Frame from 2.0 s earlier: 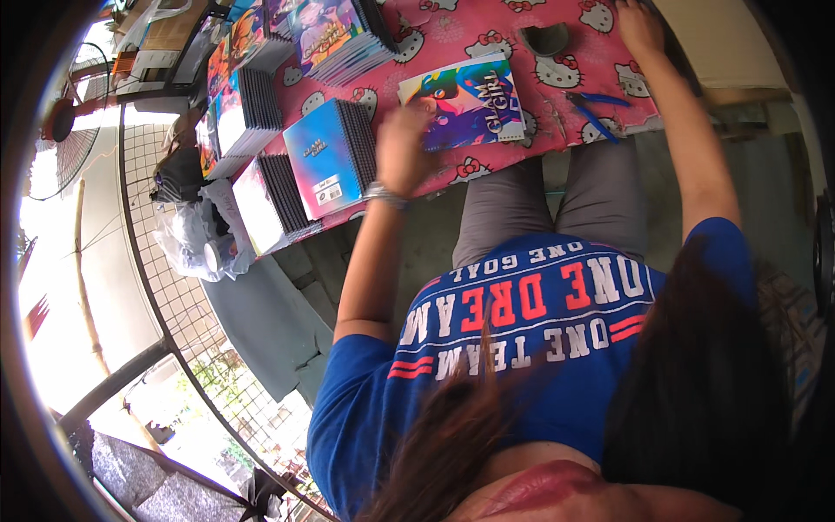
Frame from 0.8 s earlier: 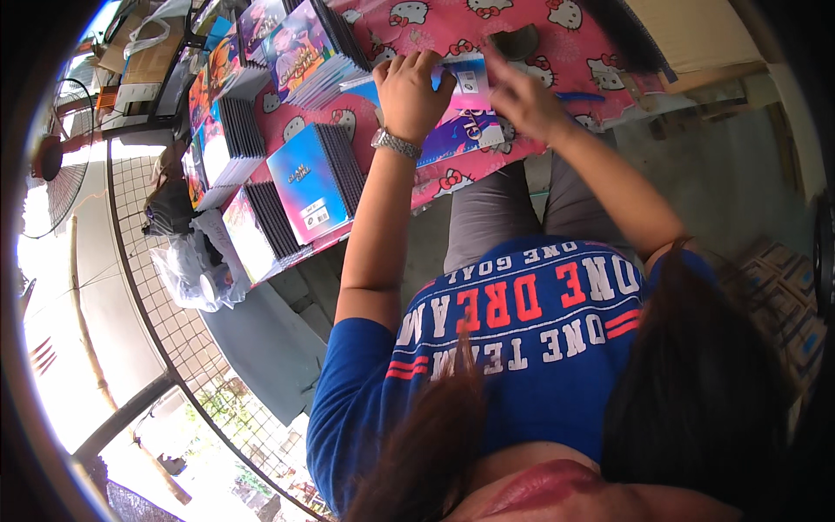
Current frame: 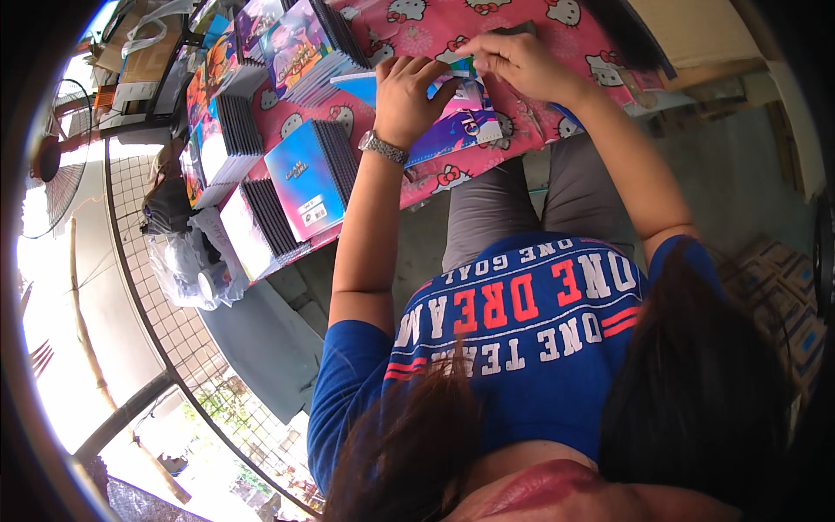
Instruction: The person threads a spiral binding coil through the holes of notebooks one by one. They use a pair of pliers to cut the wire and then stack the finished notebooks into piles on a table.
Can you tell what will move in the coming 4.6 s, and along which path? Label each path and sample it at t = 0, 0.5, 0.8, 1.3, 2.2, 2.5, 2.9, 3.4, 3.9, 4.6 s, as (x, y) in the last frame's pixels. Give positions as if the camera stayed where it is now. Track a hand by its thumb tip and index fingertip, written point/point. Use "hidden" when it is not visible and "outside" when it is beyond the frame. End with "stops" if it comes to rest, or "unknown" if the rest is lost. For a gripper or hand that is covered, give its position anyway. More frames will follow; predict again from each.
Glam Girl notebook with blue-pink back: (412, 89) (414, 89) (410, 95) (408, 82) (437, 108) (436, 105) (438, 106) (435, 103) (434, 104) (441, 114)
dark green curved pad: (515, 31) (515, 31) (515, 31) (514, 33) (504, 96) (519, 92) (505, 53) (521, 41) (521, 41) (495, 97)
black spiral binding coil: (488, 76) (482, 86) (476, 81) (479, 92) (485, 112) (482, 111) (481, 111) (466, 91) (454, 97) (473, 116)
left hand: (454, 83)/(447, 69) (457, 84)/(452, 69) (458, 83)/(463, 62) (438, 87)/(438, 69) (475, 125)/(468, 96) (475, 124)/(464, 96) (471, 117)/(465, 83) (453, 103)/(439, 85) (444, 110)/(434, 95) (443, 119)/(434, 103)
right hand: (477, 64)/(459, 53) (482, 85)/(477, 71) (482, 80)/(482, 57) (480, 42)/(486, 32) (522, 113)/(491, 103) (527, 105)/(488, 97) (498, 71)/(494, 52) (465, 94)/(472, 78) (463, 104)/(464, 86) (524, 101)/(475, 79)

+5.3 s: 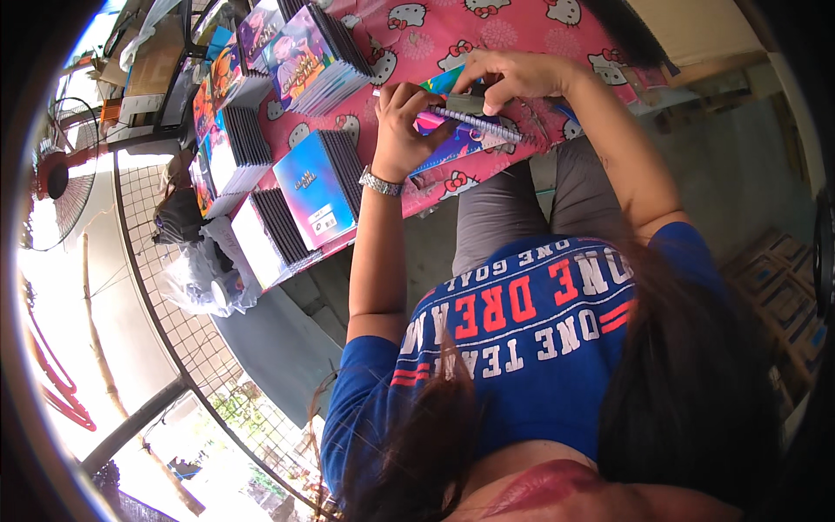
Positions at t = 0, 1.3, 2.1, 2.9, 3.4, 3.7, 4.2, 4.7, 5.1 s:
Glam Girl notebook with blue-pink back: (449, 123) (461, 124) (434, 79) (434, 75) (307, 198) (309, 194) stops
Glam Girl notebook with blue-pink back: (446, 125) (446, 125) (446, 125) (446, 125) (446, 125) (446, 125) (440, 122) (412, 96) (426, 93)
blue-handled pliers: (566, 111) hidden (562, 125) (426, 169) (557, 117) (584, 107) stops
dark green curved pad: (471, 103) (429, 88) (508, 36) stops
black spiral binding coil: (475, 123) (461, 111) (422, 58) (422, 58) (339, 180) (338, 176) (334, 181) hidden hidden
left hand: (448, 128)/(442, 106) (413, 114)/(405, 98) (395, 107)/(392, 104) (391, 116)/(386, 105) (293, 242)/(286, 238) (300, 244)/(293, 239) (462, 154)/(471, 139) (435, 94)/(437, 75) (458, 94)/(454, 78)
right hand: (493, 108)/(453, 96) (453, 90)/(418, 89) (568, 136)/(566, 97) (432, 143)/(420, 134) (574, 103)/(571, 76) (604, 20)/(615, 12) (598, 8)/outside (504, 71)/(490, 57) (498, 73)/(482, 60)

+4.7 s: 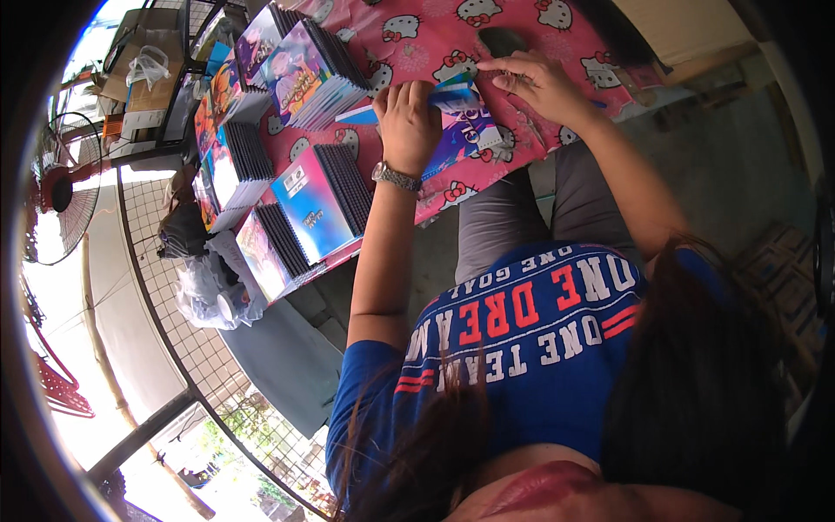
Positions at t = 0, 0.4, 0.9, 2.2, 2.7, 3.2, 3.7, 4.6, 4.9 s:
Glam Girl notebook with blue-pink back: (407, 107) (420, 104) (423, 99) (427, 108) (434, 117) (432, 115) (434, 114) (459, 122) (458, 125)
dark green curved pad: (502, 42) (502, 42) (502, 42) (503, 47) (500, 106) (488, 102) (488, 93) (491, 96) (468, 98)
black spiral binding coil: (519, 94) (518, 84) (512, 97) (479, 115) (477, 125) (474, 119) (467, 119) (483, 123) (478, 123)
left hand: (431, 104)/(432, 84) (453, 103)/(449, 87) (459, 89)/(454, 78) (468, 116)/(463, 99) (470, 134)/(460, 109) (470, 133)/(457, 105) (455, 124)/(446, 96) (462, 129)/(453, 104) (442, 119)/(439, 97)
right hand: (498, 77)/(484, 64) (492, 80)/(476, 68) (484, 71)/(473, 66) (507, 61)/(497, 47) (497, 107)/(479, 112) (494, 94)/(474, 103) (482, 92)/(465, 101) (485, 105)/(472, 101) (468, 100)/(456, 93)

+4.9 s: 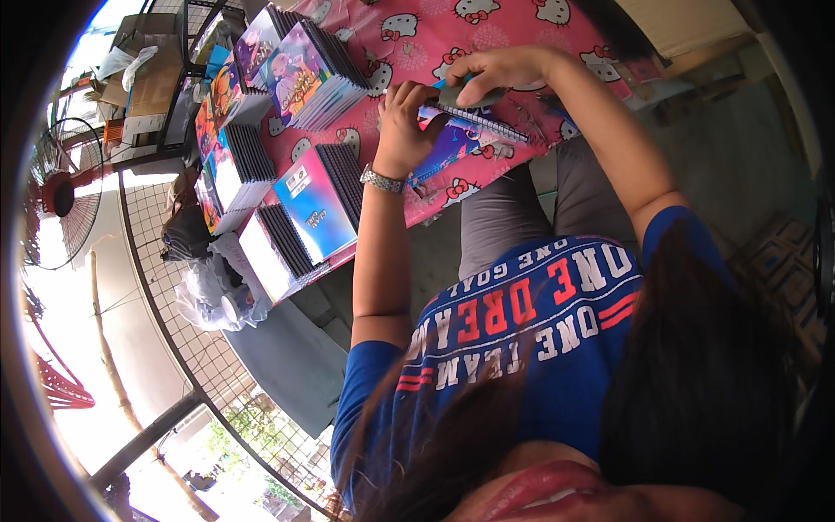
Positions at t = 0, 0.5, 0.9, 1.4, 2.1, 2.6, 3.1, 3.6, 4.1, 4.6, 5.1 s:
Glam Girl notebook with blue-pink back: (457, 123) (461, 120) (463, 122) (445, 107) (431, 102) (438, 86) (425, 100) (320, 200) (314, 196) (314, 204) (314, 204)
Glam Girl notebook with blue-pink back: (444, 141) (444, 141) (444, 141) (444, 141) (444, 141) (444, 141) (444, 141) (444, 141) (444, 141) (440, 127) (422, 107)
blue-handled pliers: (558, 108) hidden hidden hidden hidden (447, 146) (445, 157) (575, 103) stops
dark green curved pad: (467, 95) (445, 79) (441, 82) (497, 40) stops
black spiral binding coil: (478, 120) (466, 111) (465, 110) (438, 84) (419, 85) (423, 75) (425, 87) (344, 188) (339, 184) (334, 190) hidden
left hand: (442, 117)/(438, 95) (425, 110)/(414, 93) (422, 109)/(412, 94) (411, 126)/(394, 120) (405, 126)/(391, 127) (406, 130)/(398, 121) (378, 142)/(373, 126) (303, 175)/(285, 154) (304, 192)/(288, 182) (471, 155)/(473, 133) (436, 102)/(438, 87)
right hand: (467, 97)/(455, 91) (441, 92)/(431, 90) (438, 88)/(448, 80) (500, 93)/(491, 55) (470, 72)/(460, 46) (478, 155)/(467, 116) (469, 167)/(455, 135) (578, 40)/(579, 22) (609, 2)/outside (579, 3)/outside (496, 85)/(482, 73)

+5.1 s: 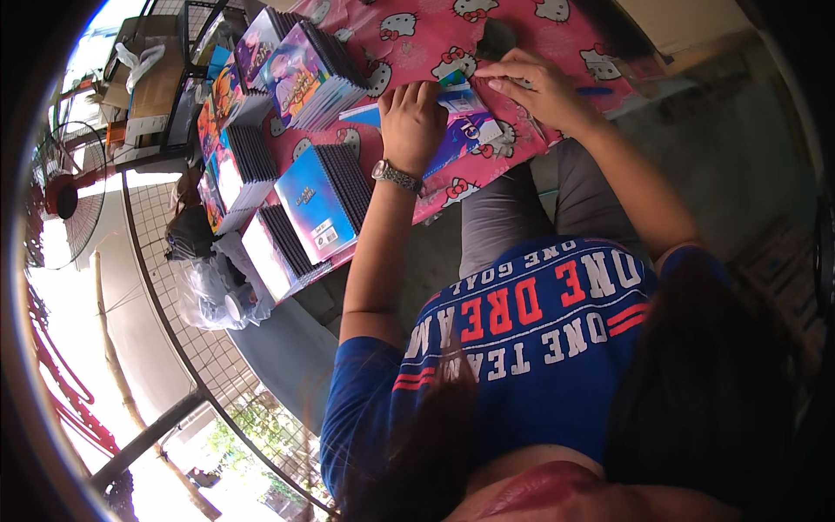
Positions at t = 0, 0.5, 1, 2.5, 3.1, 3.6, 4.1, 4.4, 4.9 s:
Glam Girl notebook with blue-pink back: (412, 111) (417, 106) (413, 106) (431, 115) (435, 118) (441, 114) (444, 120) (458, 119) (471, 118)
dark green curved pad: (496, 39) (496, 39) (496, 39) (490, 96) (505, 85) (485, 89) (460, 86) (459, 92) (454, 83)
black spiral binding coil: (519, 94) (509, 91) (498, 93) (479, 118) (474, 109) (476, 112) (468, 110) (473, 116) (479, 115)
left hand: (436, 101)/(438, 86) (454, 91)/(448, 78) (460, 91)/(456, 76) (463, 128)/(450, 104) (460, 114)/(438, 103) (457, 121)/(444, 104) (423, 114)/(404, 97) (437, 117)/(417, 101) (440, 116)/(428, 99)
right hand: (495, 84)/(481, 72) (486, 78)/(466, 69) (484, 84)/(473, 77) (504, 108)/(470, 97) (512, 93)/(478, 83) (501, 105)/(464, 94) (483, 104)/(444, 92) (480, 103)/(446, 93) (476, 104)/(443, 92)

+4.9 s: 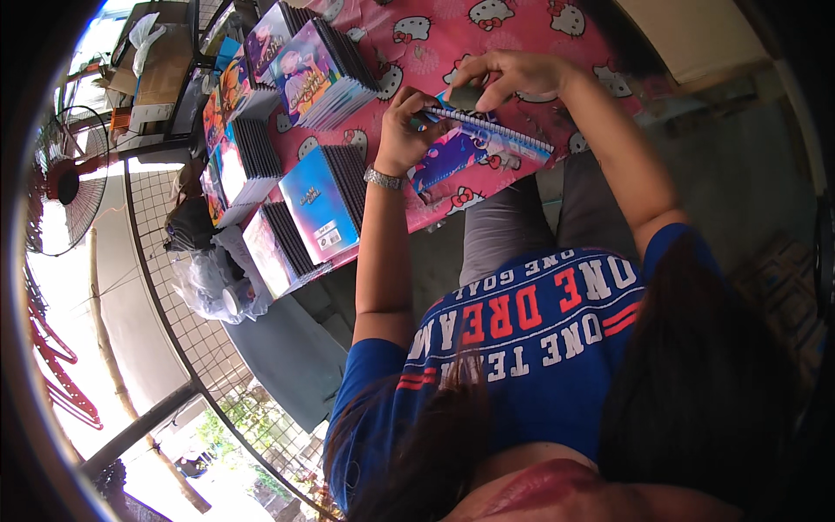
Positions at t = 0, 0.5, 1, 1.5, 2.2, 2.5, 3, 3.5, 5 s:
Glam Girl notebook with blue-pink back: (481, 132) (479, 138) (444, 97) (437, 86) (432, 91) (304, 181) (318, 202) (314, 212) (314, 212)
Glam Girl notebook with blue-pink back: (446, 144) (446, 144) (446, 144) (446, 144) (446, 144) (446, 144) (446, 144) (442, 138) (415, 125)
blue-handled pliers: hidden hidden (575, 130) (421, 161) (425, 176) (544, 118) (569, 120) stops
dark green curved pad: (467, 97) (452, 106) (508, 52) stops
black spiral binding coil: (488, 127) (486, 124) (431, 77) (423, 73) (418, 83) (337, 165) (345, 187) (337, 199) hidden
left hand: (449, 125)/(438, 108) (447, 121)/(432, 106) (398, 122)/(397, 119) (402, 118)/(393, 115) (391, 138)/(387, 126) (294, 236)/(286, 230) (309, 251)/(300, 253) (429, 163)/(428, 149) (451, 114)/(446, 101)
right hand: (486, 117)/(453, 102) (471, 117)/(440, 106) (577, 136)/(576, 100) (445, 153)/(441, 116) (421, 157)/(422, 148) (543, 120)/(544, 97) (611, 26)/(616, 14) (569, 17)/(552, 3) (487, 102)/(472, 92)

